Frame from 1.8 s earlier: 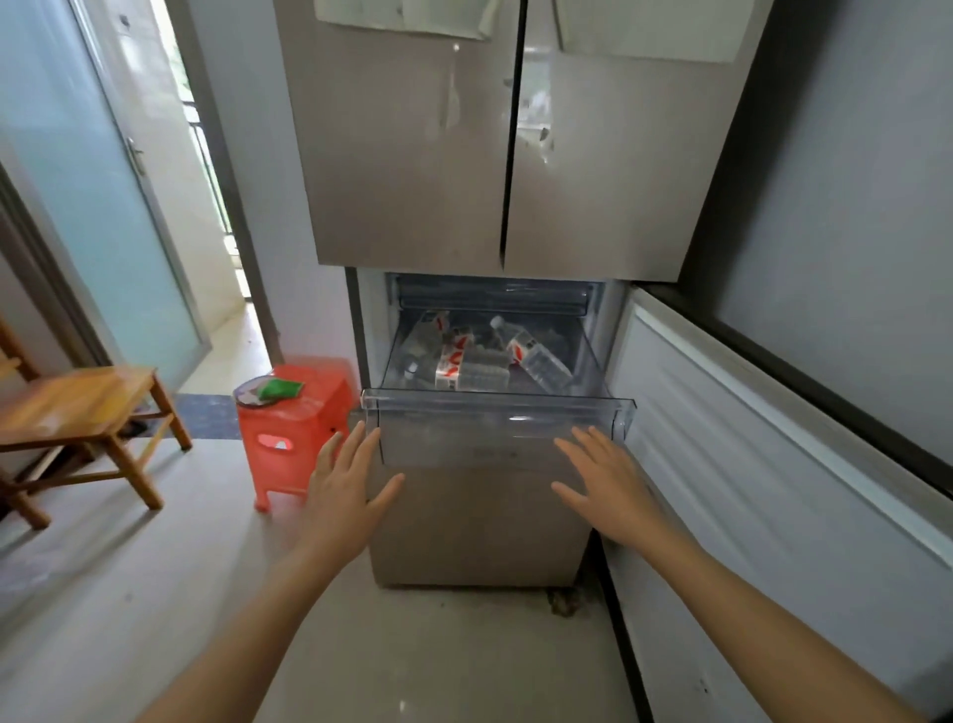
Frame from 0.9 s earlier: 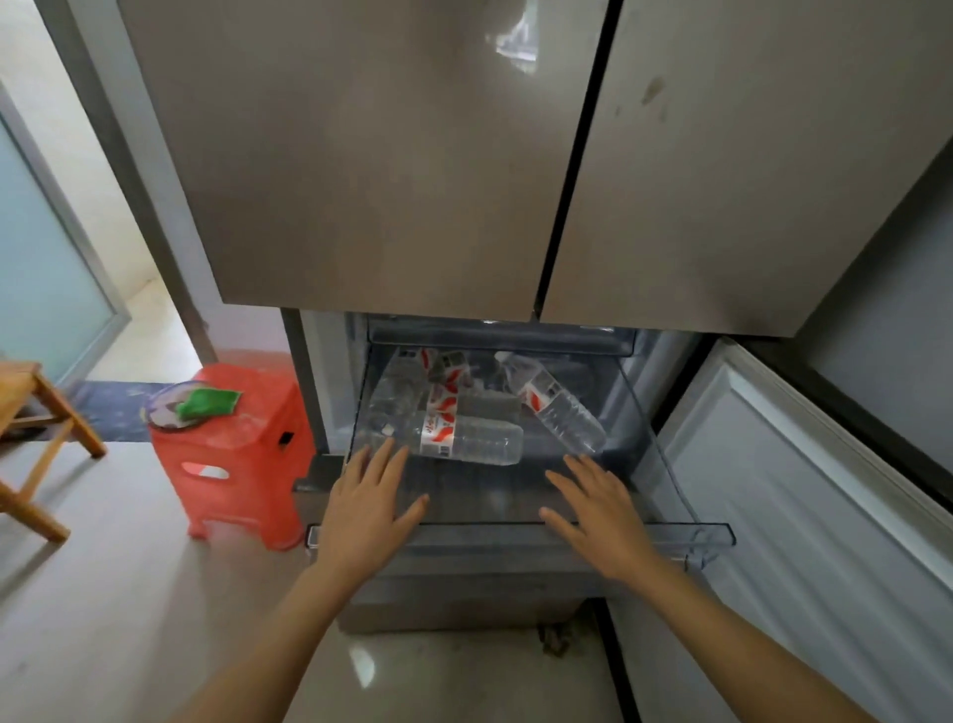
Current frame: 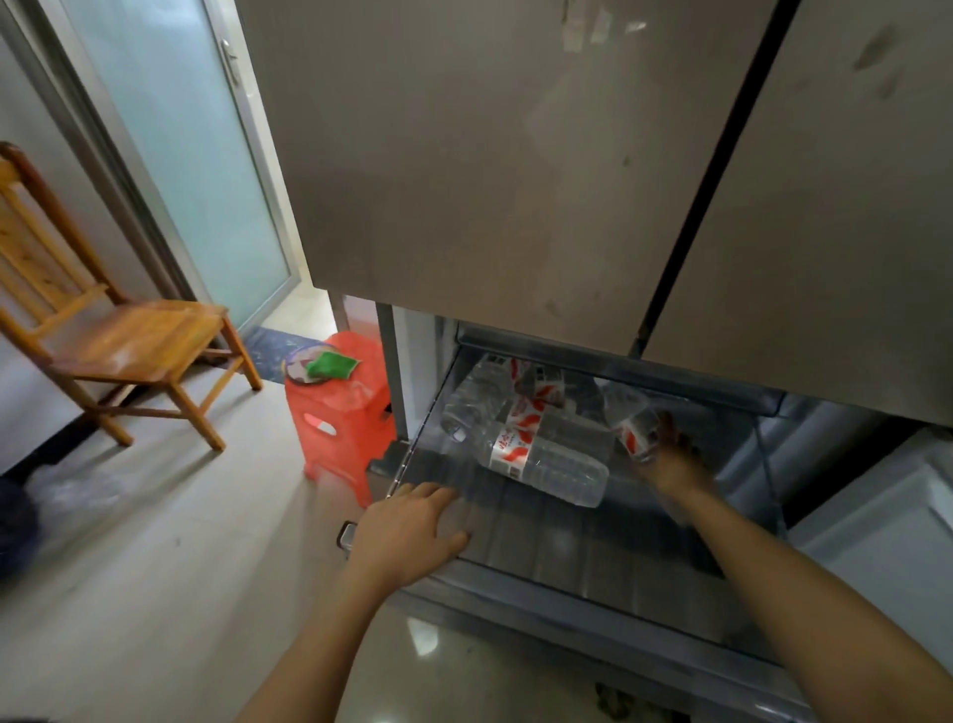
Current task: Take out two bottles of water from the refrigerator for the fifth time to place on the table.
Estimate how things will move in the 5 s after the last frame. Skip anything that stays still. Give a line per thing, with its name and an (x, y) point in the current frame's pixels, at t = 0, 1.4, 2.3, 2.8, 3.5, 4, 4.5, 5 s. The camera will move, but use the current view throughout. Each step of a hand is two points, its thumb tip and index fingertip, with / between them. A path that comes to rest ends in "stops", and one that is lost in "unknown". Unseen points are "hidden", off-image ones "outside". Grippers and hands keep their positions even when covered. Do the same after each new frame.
clear water bottle with red-white label: (639, 432) (726, 553) (730, 550) (725, 548) (595, 406) (388, 414) (204, 702) outside
clear water bottle with red-white label: (475, 398) (490, 390) (469, 472) (514, 454) (360, 361) (49, 549) outside hidden
left hand: (468, 530)/(461, 478) (507, 412)/(473, 361) (492, 457)/(467, 455) (542, 468)/(513, 407) (421, 387)/(334, 289) (129, 558)/outside unknown
right hand: (626, 445)/(665, 412) (695, 597)/(758, 544) (694, 584)/(763, 544) (693, 583)/(764, 542) (568, 451)/(624, 364) (377, 479)/(387, 368) outside/(187, 657) outside

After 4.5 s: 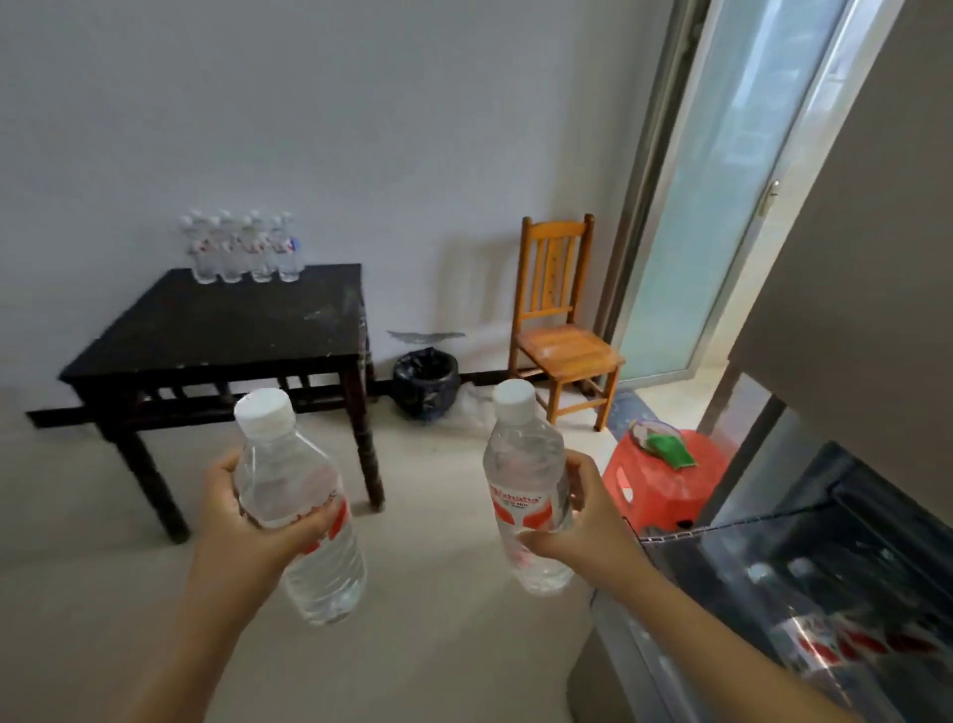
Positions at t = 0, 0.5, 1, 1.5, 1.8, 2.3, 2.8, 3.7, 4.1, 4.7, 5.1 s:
clear water bottle with red-white label: (529, 489) (354, 592) outside outside outside outside outside outside outside (128, 271) (171, 287)
clear water bottle with red-white label: (298, 507) outside outside outside outside outside outside outside outside (47, 245) (96, 239)
left hand: (341, 520)/(272, 444) outside outside outside outside outside outside outside outside (52, 242)/(50, 227) (96, 232)/(103, 229)
right hand: (512, 536)/(541, 463) (343, 652)/(358, 557) outside outside outside outside outside outside outside/(1, 242) (105, 265)/(133, 259) (150, 279)/(173, 275)

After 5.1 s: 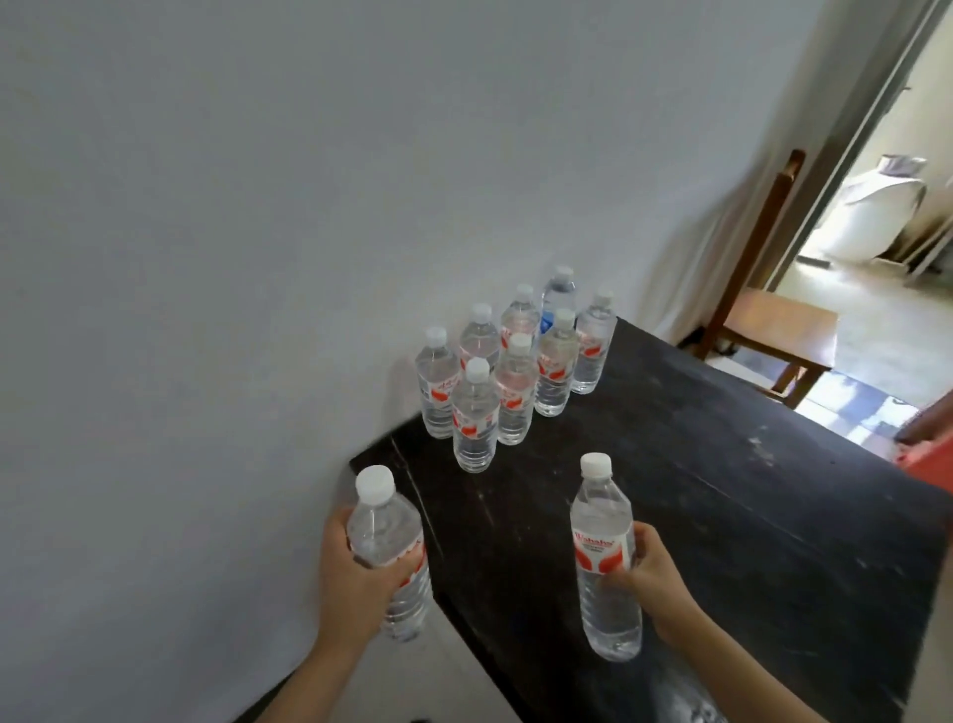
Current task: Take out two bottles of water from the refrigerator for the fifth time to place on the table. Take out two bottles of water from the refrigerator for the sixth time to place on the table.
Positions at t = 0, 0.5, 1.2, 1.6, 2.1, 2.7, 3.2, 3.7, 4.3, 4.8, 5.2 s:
clear water bottle with red-white label: (605, 558) (581, 459) (569, 423) (563, 415) stops
clear water bottle with red-white label: (390, 553) (387, 454) (434, 455) (503, 443) (515, 444) stops
left hand: (428, 549)/(381, 513) (415, 452)/(372, 419) (465, 457)/(426, 419) (531, 447)/(494, 413) (542, 444)/(499, 414) (549, 450)/(502, 415) (504, 475)/(467, 432) (467, 487)/(449, 447) (445, 499)/(449, 459) outside unknown
right hand: (591, 576)/(612, 532) (561, 479)/(583, 440) (565, 445)/(556, 401) (546, 376)/(568, 346) (560, 387)/(553, 361) (560, 389)/(554, 362) (571, 411)/(593, 353) (610, 489)/(634, 432) (647, 696)/(713, 657) outside unknown

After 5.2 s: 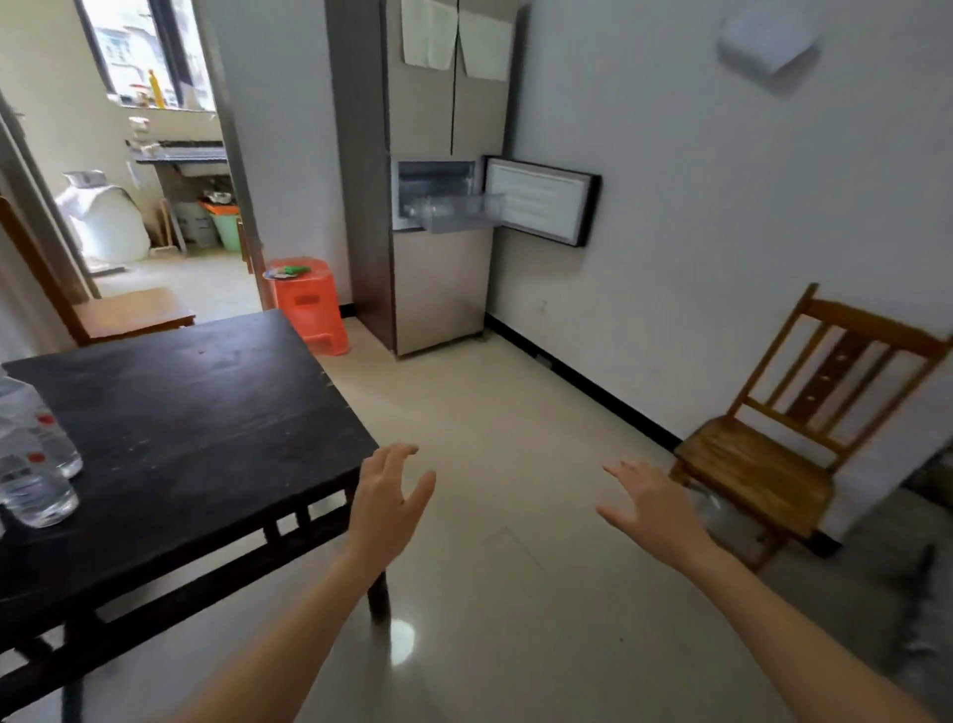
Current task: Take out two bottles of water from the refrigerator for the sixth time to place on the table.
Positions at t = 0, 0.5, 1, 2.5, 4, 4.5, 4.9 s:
left hand: (438, 467)/(419, 456) (594, 447)/(563, 425) (668, 374)/(655, 357) (543, 254)/(535, 247) (492, 210)/(487, 207) (476, 203)/(469, 204) (466, 183)/(455, 186)
right hand: (591, 498)/(600, 455) (767, 523)/(774, 478) (837, 453)/(847, 422) (642, 259)/(632, 251) (538, 212)/(531, 203) (511, 199)/(507, 192) (484, 184)/(478, 178)

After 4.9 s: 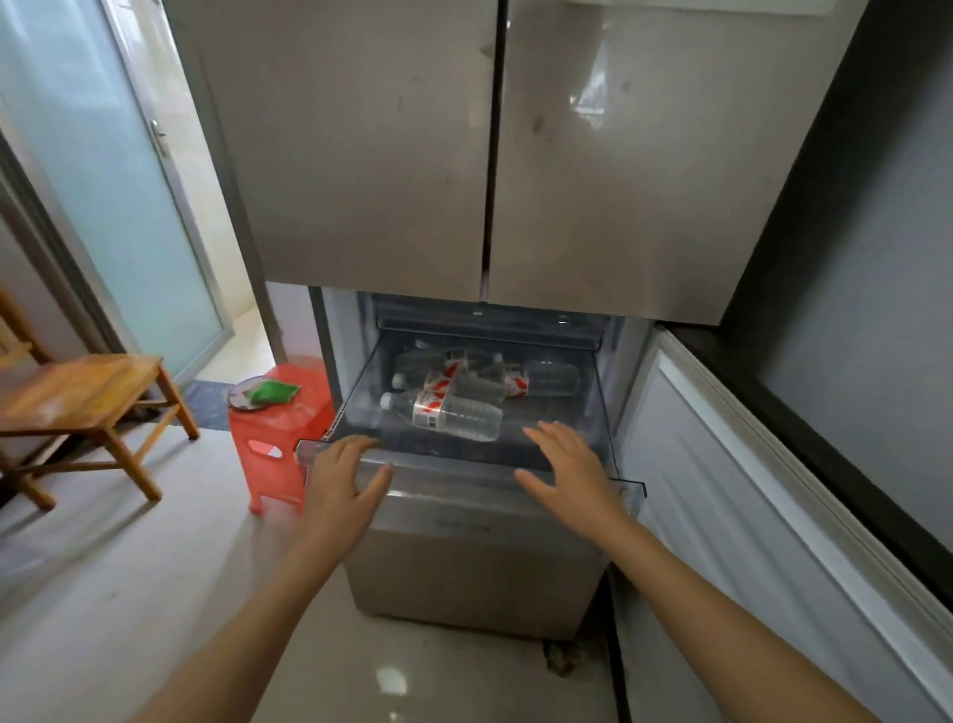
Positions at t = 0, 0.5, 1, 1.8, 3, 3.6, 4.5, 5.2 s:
clear water bottle with red-white label: (445, 413) (445, 413) (432, 404) (438, 455) (438, 456) (438, 441) (292, 357) outside
clear water bottle with red-white label: (453, 388) (453, 388) (453, 388) (450, 387) (546, 410) (551, 398) (411, 347) (108, 515)
left hand: (390, 465)/(379, 445) (357, 406)/(348, 401) (362, 423)/(351, 421) (361, 421)/(346, 421) (403, 459)/(438, 425) (418, 441)/(445, 413) (282, 360)/(316, 313) outside
right hand: (515, 465)/(522, 420) (459, 412)/(463, 378) (438, 428)/(440, 396) (421, 438)/(432, 417) (525, 427)/(541, 389) (532, 414)/(550, 368) (400, 375)/(408, 321) (134, 567)/(95, 486)

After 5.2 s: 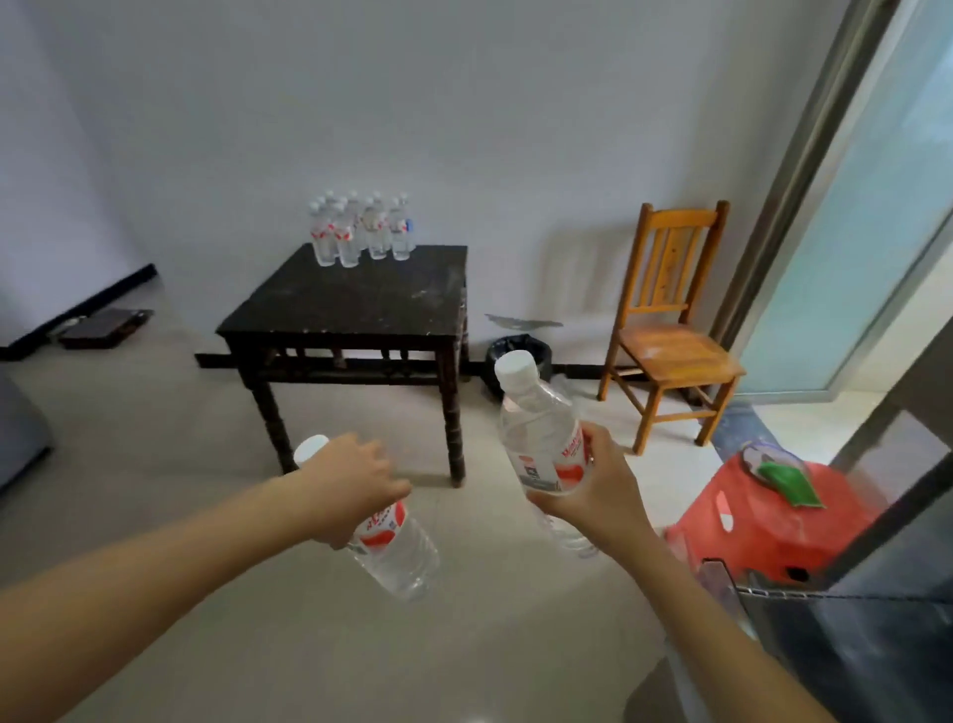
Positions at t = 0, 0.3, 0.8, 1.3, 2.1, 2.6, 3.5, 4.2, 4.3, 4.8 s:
clear water bottle with red-white label: (372, 520) (234, 612) outside outside outside outside (101, 267) (247, 246) (265, 247) (293, 257)
clear water bottle with red-white label: (546, 452) (428, 503) (146, 559) (39, 532) outside (16, 321) (177, 274) (256, 258) (270, 260) (305, 262)
left hand: (357, 521)/(404, 481) (210, 621)/(253, 564) outside outside outside outside (92, 267)/(112, 257) (246, 245)/(260, 241) (262, 246)/(275, 244) (294, 254)/(305, 259)
right hand: (520, 494)/(558, 431) (408, 546)/(432, 478) (122, 611)/(154, 534) (15, 575)/(47, 510) outside outside/(31, 309) (162, 279)/(189, 267) (247, 262)/(263, 254) (262, 265)/(277, 257) (297, 263)/(311, 260)

